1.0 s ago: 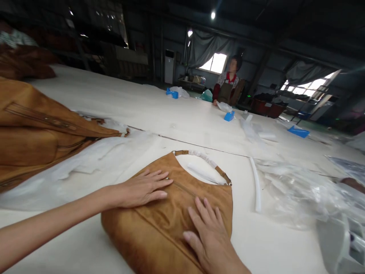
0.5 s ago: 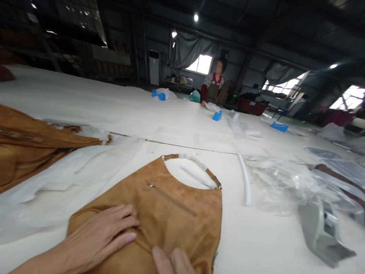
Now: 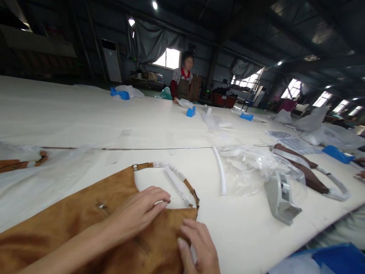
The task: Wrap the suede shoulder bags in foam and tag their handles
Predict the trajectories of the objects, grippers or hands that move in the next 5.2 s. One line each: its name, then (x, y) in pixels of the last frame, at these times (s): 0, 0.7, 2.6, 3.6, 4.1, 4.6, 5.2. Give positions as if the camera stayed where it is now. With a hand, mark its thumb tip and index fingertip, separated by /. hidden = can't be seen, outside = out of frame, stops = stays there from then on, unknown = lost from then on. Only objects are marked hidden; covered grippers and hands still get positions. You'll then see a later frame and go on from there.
tan suede shoulder bag: (111, 232) (110, 226) (145, 200) hidden hidden (168, 177) (130, 202)
small white foam sheet: hidden hidden hidden hidden (256, 162) (267, 191) (238, 199)
left hand: (165, 202)/(169, 205) (156, 169)/(163, 163) (198, 189)/(198, 186) unknown
right hand: (190, 236)/(184, 226) (181, 178)/(182, 178) unknown

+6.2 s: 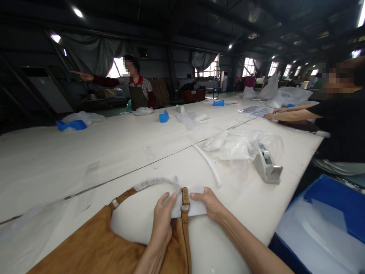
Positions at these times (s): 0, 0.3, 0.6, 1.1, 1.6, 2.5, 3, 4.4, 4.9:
tan suede shoulder bag: (106, 255) (109, 252) (112, 250) (108, 253) (92, 235) (100, 249) (92, 266) outside outside
small white foam sheet: (187, 202) (183, 201) (185, 200) (183, 198) (174, 201) (175, 206) (178, 202) (179, 206) (179, 206)
left hand: (179, 193)/(173, 192) (174, 196)/(171, 198) (184, 194)/(183, 192) (183, 193)/(181, 191) (180, 195)/(179, 194) (178, 199)/(181, 192) (173, 194)/(183, 195) (179, 194)/(182, 198) (181, 192)/(185, 195)
right hand: (190, 195)/(189, 192) (187, 198)/(182, 194) (188, 198)/(183, 195) (203, 186)/(189, 199) unknown

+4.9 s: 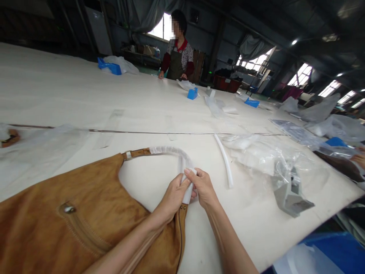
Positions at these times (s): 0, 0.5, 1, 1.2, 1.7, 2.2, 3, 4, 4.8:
tan suede shoulder bag: (94, 217) (97, 212) (100, 202) (98, 206) (95, 214) (90, 219) (156, 170) (97, 219) (71, 269)
small white foam sheet: (188, 186) (194, 187) (191, 185) (195, 182) (196, 184) (195, 185) (205, 173) (157, 198) (136, 190)
left hand: (195, 175)/(195, 178) (199, 181)/(200, 186) (197, 179)/(195, 184) (197, 178)/(200, 182) (179, 163)/(181, 172) (185, 172)/(187, 179) (184, 170)/(181, 172) (126, 155)/(119, 157) (117, 170)/(112, 170)
right hand: (186, 170)/(191, 178) (197, 168)/(195, 176) (192, 172)/(190, 184) (196, 169)/(191, 177) (198, 167)/(193, 176) (198, 168)/(191, 177) (214, 167)/(214, 168) (165, 189)/(167, 185) (148, 177)/(151, 170)

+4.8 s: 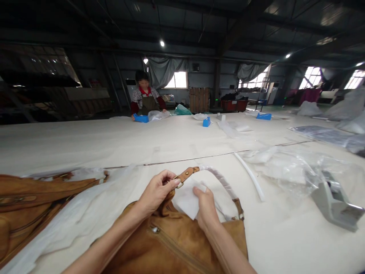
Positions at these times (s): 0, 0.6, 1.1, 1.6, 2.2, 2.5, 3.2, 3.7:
small white foam sheet: (187, 199) (181, 190) (180, 192) (180, 193) (180, 195) (181, 197) (184, 203) (183, 208)
left hand: (181, 179)/(175, 182) (177, 187)/(167, 180) (178, 193)/(179, 192) (180, 194)/(181, 195) (176, 194)/(181, 195) (179, 201)/(183, 194) (178, 205)/(181, 204) (176, 204)/(179, 215)
right hand: (193, 188)/(194, 184) (181, 185)/(185, 182) (183, 188)/(184, 182) (193, 201)/(186, 206) (182, 197)/(184, 197) (184, 198)/(187, 179) (190, 203)/(187, 201) (191, 202)/(188, 211)

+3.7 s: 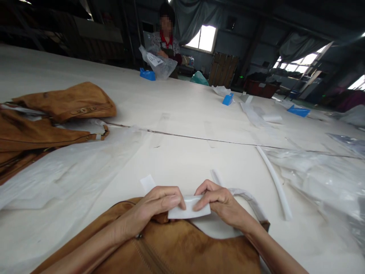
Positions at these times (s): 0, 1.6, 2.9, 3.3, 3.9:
tan suede shoulder bag: (157, 247) (277, 250) hidden hidden (207, 228)
small white foam sheet: (189, 207) (245, 178) hidden hidden (207, 186)
right hand: (201, 203)/(194, 213) (248, 166)/(244, 172) outside outside outside

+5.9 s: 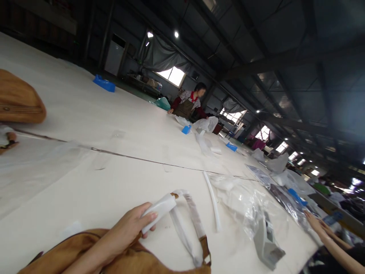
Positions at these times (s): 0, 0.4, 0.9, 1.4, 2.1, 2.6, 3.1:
tan suede shoulder bag: (106, 257) outside outside outside outside (124, 271) outside
small white foam sheet: (159, 212) (160, 213) (159, 212) (160, 213) (155, 213) (149, 209) (152, 214)
strip of clear tape: (182, 238) (168, 228) (155, 218) (157, 218) (155, 220) (150, 215) (151, 217)
left hand: (161, 211)/(155, 220) (160, 214)/(156, 221) (160, 216)/(154, 222) (158, 218)/(157, 224) (155, 208)/(152, 224) stops

